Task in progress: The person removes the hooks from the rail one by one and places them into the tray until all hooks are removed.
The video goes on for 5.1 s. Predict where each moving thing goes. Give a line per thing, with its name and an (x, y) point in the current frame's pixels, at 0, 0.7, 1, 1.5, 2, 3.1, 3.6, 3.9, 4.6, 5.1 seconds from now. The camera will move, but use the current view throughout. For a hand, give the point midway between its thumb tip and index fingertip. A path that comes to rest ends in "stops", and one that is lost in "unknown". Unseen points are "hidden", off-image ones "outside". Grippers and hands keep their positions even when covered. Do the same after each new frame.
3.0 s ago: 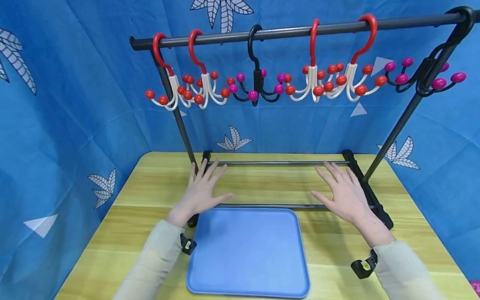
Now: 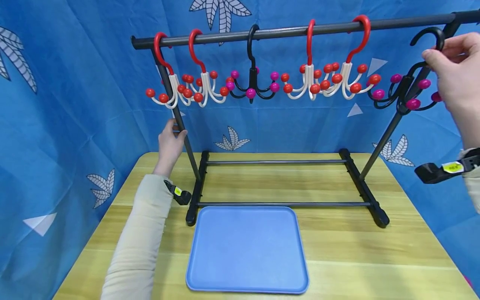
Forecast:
black hook with pink ball tips: (405, 84) (365, 133) (341, 154) (310, 181) (291, 200) (280, 219) stops
red and white hook: (346, 71) (346, 71) (346, 71) (346, 71) (346, 71) (346, 71) (346, 71) (346, 71) (346, 70) (357, 68)
right hand: (435, 49) (378, 111) (351, 136) (318, 166) (299, 190) (288, 208) (318, 151) (341, 105) (361, 38) (370, 31)

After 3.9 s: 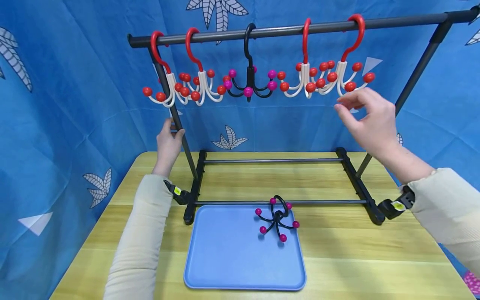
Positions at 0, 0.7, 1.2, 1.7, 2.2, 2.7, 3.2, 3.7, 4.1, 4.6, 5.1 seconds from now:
red and white hook: (341, 69) (341, 69) (352, 67) (359, 61) (369, 49) (357, 69) (354, 88) (348, 111) (331, 137) (311, 168) (285, 185)
right hand: (337, 104) (356, 37) (364, 31) (371, 27) (386, 11) (368, 36) (364, 61) (362, 88) (342, 119) (323, 155) (293, 172)

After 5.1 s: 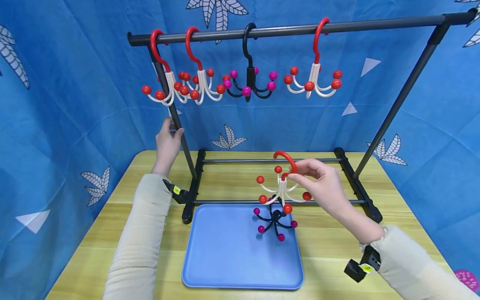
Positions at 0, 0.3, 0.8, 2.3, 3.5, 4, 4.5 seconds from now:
red and white hook: (283, 185) (264, 186) (246, 197) (250, 216) stops
right hand: (291, 172) (271, 173) (250, 184) (254, 207) (303, 80) (317, 37) (318, 31)

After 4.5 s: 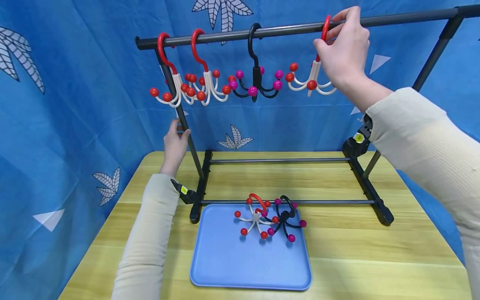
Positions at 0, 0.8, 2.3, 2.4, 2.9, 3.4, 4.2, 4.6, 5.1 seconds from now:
red and white hook: (315, 69) (318, 56) (273, 153) (268, 158) (243, 173) (227, 195) (228, 212) (224, 216) (224, 217)
right hand: (323, 29) (328, 11) (273, 125) (266, 131) (240, 154) (228, 180) (228, 203) (229, 205) (235, 168)

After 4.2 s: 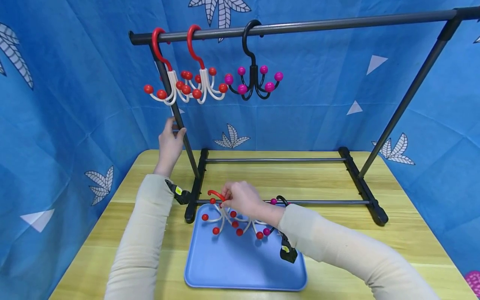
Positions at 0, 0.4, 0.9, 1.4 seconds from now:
right hand: (224, 203) (225, 205) (231, 167) (233, 119)

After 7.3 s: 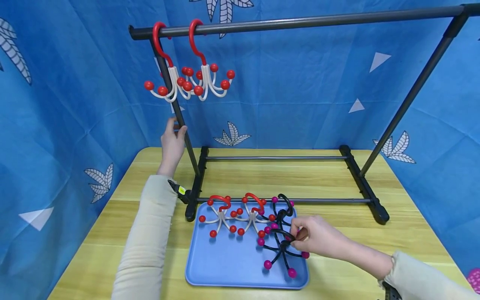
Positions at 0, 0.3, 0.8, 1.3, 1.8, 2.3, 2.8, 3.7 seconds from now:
right hand: (294, 241) (295, 243) (283, 206) (251, 160) (233, 128) (212, 87) (201, 61) (197, 52)

